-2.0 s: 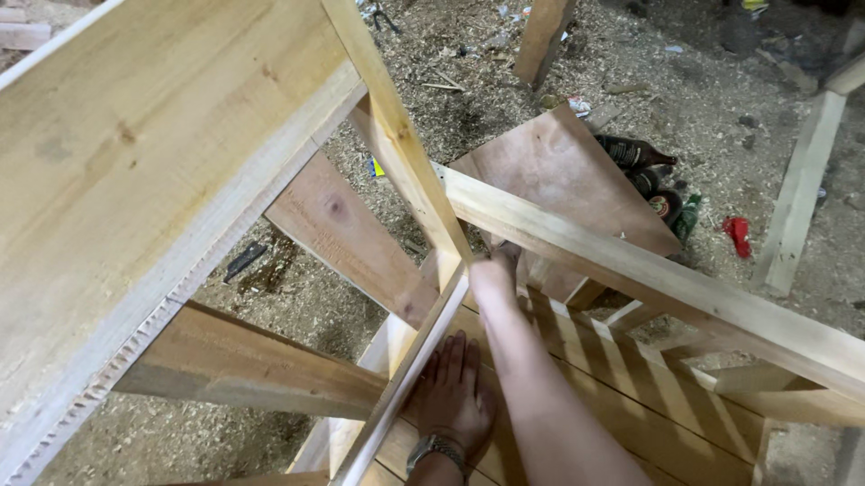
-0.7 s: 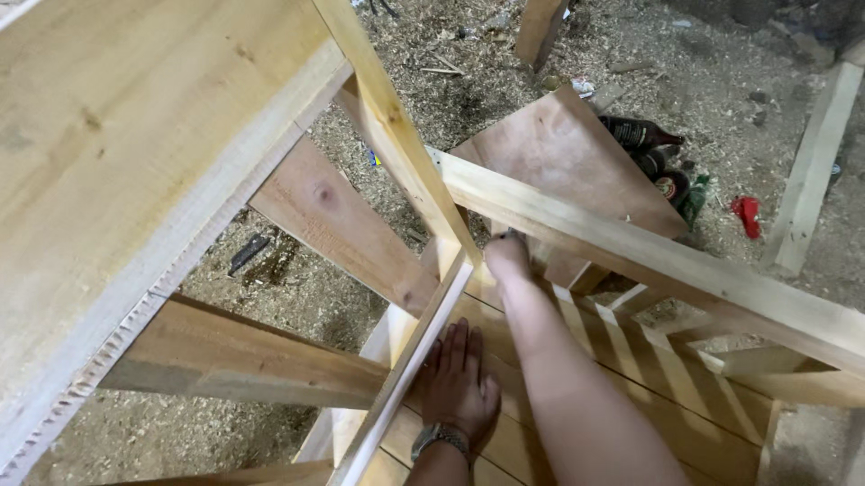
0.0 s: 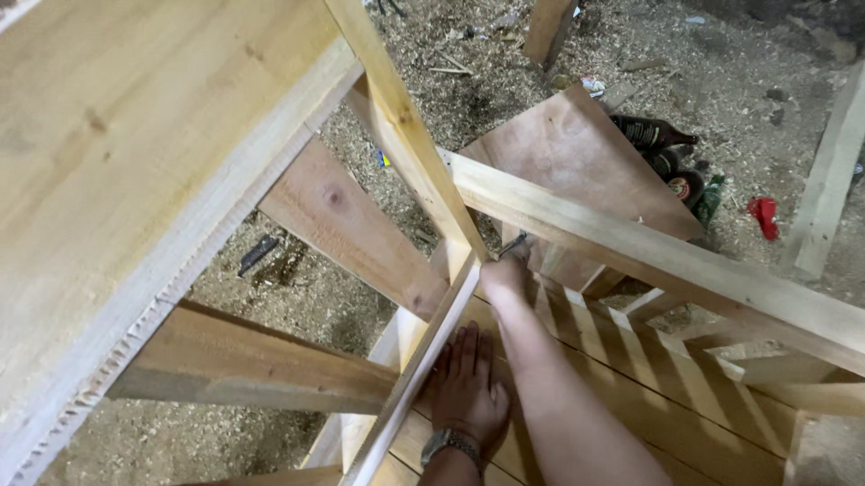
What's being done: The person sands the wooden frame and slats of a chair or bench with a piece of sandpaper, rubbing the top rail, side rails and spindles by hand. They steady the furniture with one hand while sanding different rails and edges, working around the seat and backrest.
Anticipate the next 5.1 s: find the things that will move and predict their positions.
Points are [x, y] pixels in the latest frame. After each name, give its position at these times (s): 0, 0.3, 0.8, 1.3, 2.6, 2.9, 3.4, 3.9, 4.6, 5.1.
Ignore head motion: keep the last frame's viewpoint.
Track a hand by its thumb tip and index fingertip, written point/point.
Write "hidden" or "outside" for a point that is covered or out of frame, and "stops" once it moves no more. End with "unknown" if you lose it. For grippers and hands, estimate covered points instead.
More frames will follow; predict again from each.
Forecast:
dark gray sandpaper piece: [512, 246] [522, 244] [514, 252] [522, 246] [520, 252] [524, 246] [533, 241] [530, 239] [543, 242] [588, 230]
right hand: [489, 263]/[531, 243] [499, 264]/[515, 245] [491, 266]/[515, 252] [501, 264]/[519, 255] [513, 267]/[504, 258] [510, 252]/[511, 252] [506, 245]/[511, 243] [509, 250]/[520, 237] [513, 239]/[529, 206] [599, 276]/[609, 201]

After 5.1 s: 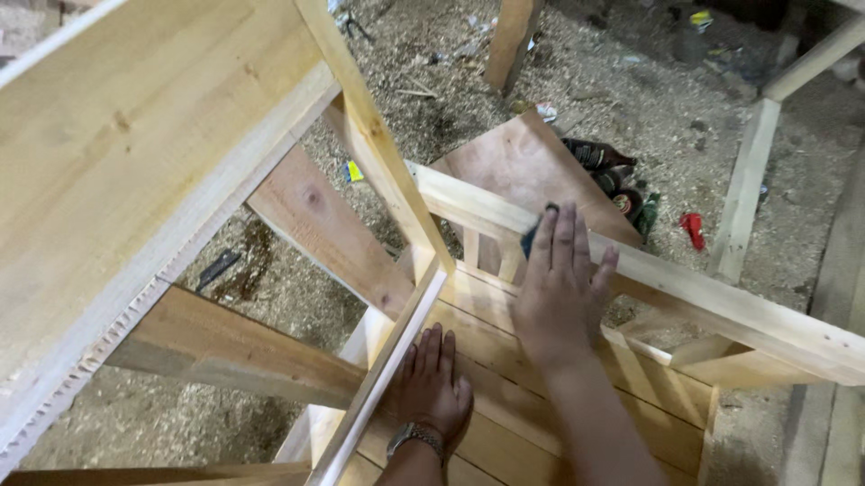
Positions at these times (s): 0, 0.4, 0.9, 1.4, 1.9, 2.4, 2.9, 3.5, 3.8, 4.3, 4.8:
dark gray sandpaper piece: [532, 235] [525, 236] [557, 250] [601, 255] [637, 268] [593, 280] [559, 232] [584, 234] [549, 218] [569, 217] [610, 248]
left hand: [462, 380]/[445, 332] [458, 373]/[443, 328] [456, 365]/[440, 325] [450, 362]/[432, 323] [445, 347]/[421, 306] [578, 260]/[588, 254] [627, 258]/[618, 230] [617, 264]/[629, 235] [574, 242]/[584, 217] [597, 242]/[603, 217] [638, 278]/[650, 239]
right hand: [542, 275]/[549, 209] [536, 248]/[547, 203] [571, 279]/[562, 218] [636, 276]/[610, 196] [670, 292]/[651, 239] [623, 311]/[614, 302] [688, 261]/[691, 277] [680, 256]/[674, 280] [679, 248]/[679, 265] [725, 243]/[717, 254] [725, 244]/[709, 247]

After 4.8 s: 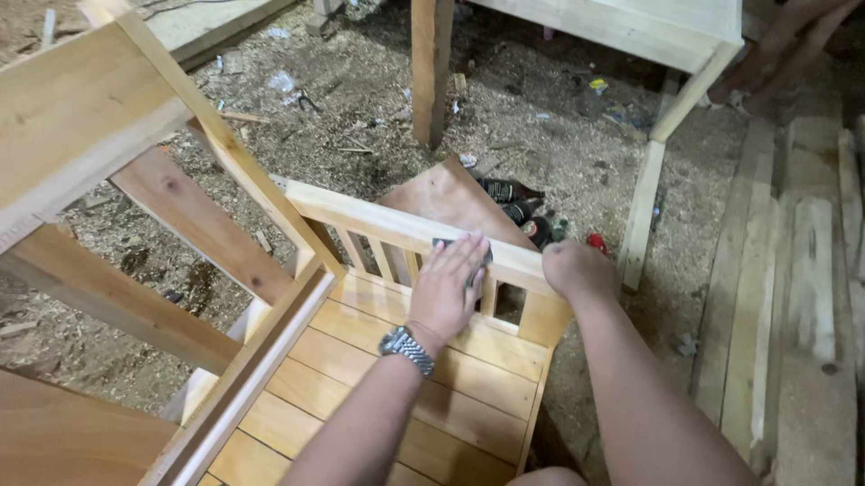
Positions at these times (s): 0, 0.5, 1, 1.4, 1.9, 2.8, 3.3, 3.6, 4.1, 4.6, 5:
dark gray sandpaper piece: [457, 251] [471, 252] [472, 246] [484, 250] [506, 250] [523, 260] [521, 250] [517, 256] [523, 249] stops
left hand: [479, 272]/[485, 242] [498, 258]/[501, 239] [500, 257]/[505, 237] [517, 267]/[524, 245] [536, 271]/[541, 249] [556, 290]/[565, 262] [549, 276]/[555, 253] [547, 284]/[553, 257] [551, 274]/[556, 249] [554, 274]/[559, 243] [554, 269]/[557, 242]
right hand: [560, 247]/[559, 254] [557, 245]/[562, 258] [555, 245]/[554, 257] [565, 248]/[558, 241] [576, 250]/[563, 240] [575, 242]/[564, 237] [577, 241]/[566, 240] [579, 242]/[569, 239] [581, 240]/[568, 239] [589, 226]/[565, 237] [584, 218]/[563, 229]

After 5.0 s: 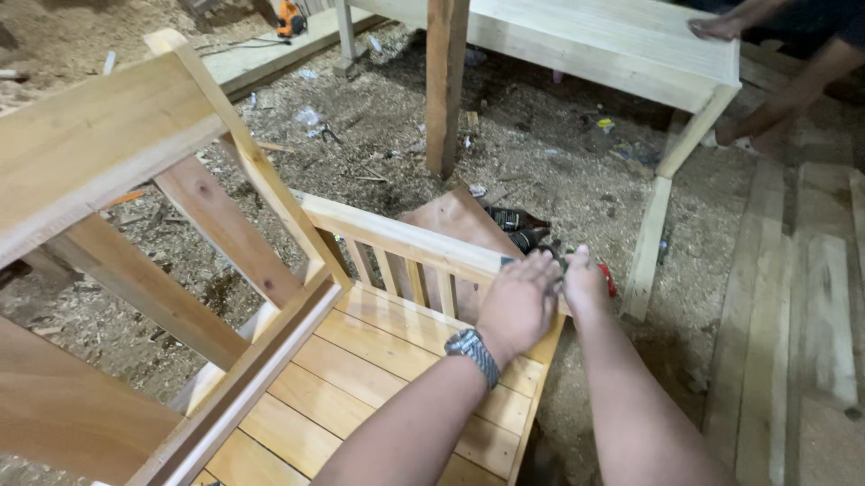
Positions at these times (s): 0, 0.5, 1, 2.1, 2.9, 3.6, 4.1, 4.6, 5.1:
dark gray sandpaper piece: [520, 269] [501, 270] [472, 254] [427, 248] [418, 255] [426, 247] [418, 245] [406, 242] [403, 240]
left hand: [549, 292]/[553, 266] [524, 290]/[533, 268] [501, 271]/[503, 252] [457, 263]/[461, 247] [451, 263]/[451, 242] [444, 260]/[443, 246] [429, 256]/[440, 240] [416, 257]/[428, 244] [416, 256]/[421, 236]
right hand: [584, 248]/[565, 258] [586, 255]/[573, 266] [531, 259]/[538, 264] [523, 250]/[527, 259] [527, 248]/[527, 259] [527, 248]/[529, 261] [525, 250]/[526, 254] [528, 250]/[530, 265] [528, 251]/[531, 262]

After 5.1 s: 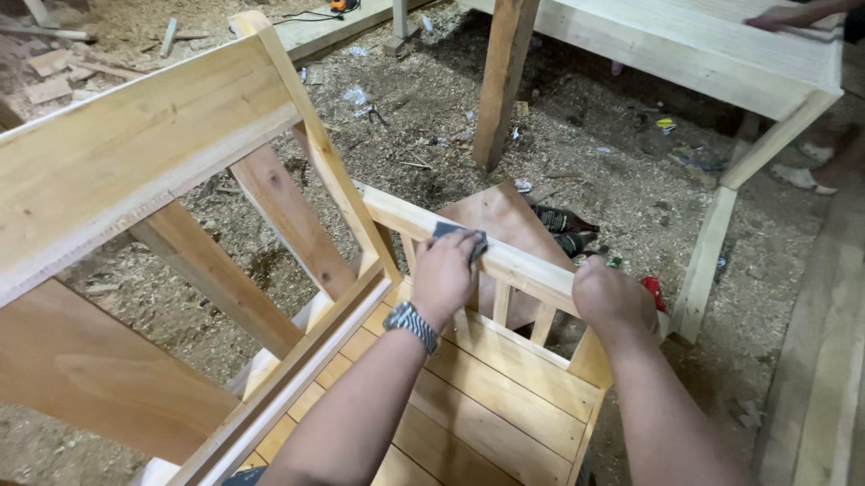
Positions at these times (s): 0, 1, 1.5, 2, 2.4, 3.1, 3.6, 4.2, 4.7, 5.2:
dark gray sandpaper piece: [459, 239] [443, 228] [448, 237] [429, 228] [417, 226] [419, 231] [402, 212] [401, 219] [399, 211] [401, 207]
left hand: [472, 257]/[478, 237] [467, 246]/[468, 230] [466, 247]/[465, 231] [452, 242]/[453, 224] [440, 236]/[441, 222] [438, 237]/[438, 219] [426, 226]/[422, 209] [422, 226]/[422, 211] [419, 225]/[419, 207] [415, 209]/[404, 190]

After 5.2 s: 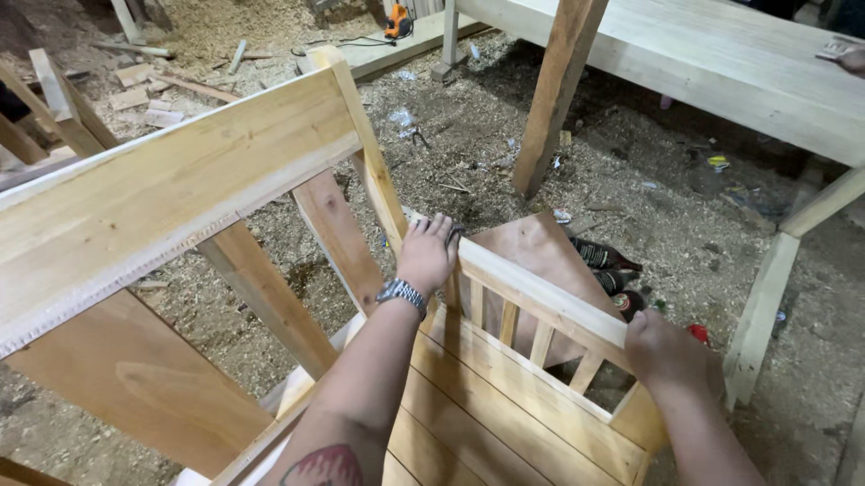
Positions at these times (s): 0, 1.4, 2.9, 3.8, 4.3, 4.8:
dark gray sandpaper piece: [443, 234] [416, 241] [460, 239] [448, 209] hidden hidden
left hand: [457, 237]/[447, 217] [400, 229]/[404, 230] [435, 255]/[439, 239] [444, 214]/[438, 225] [443, 222]/[434, 225] [435, 214]/[429, 222]

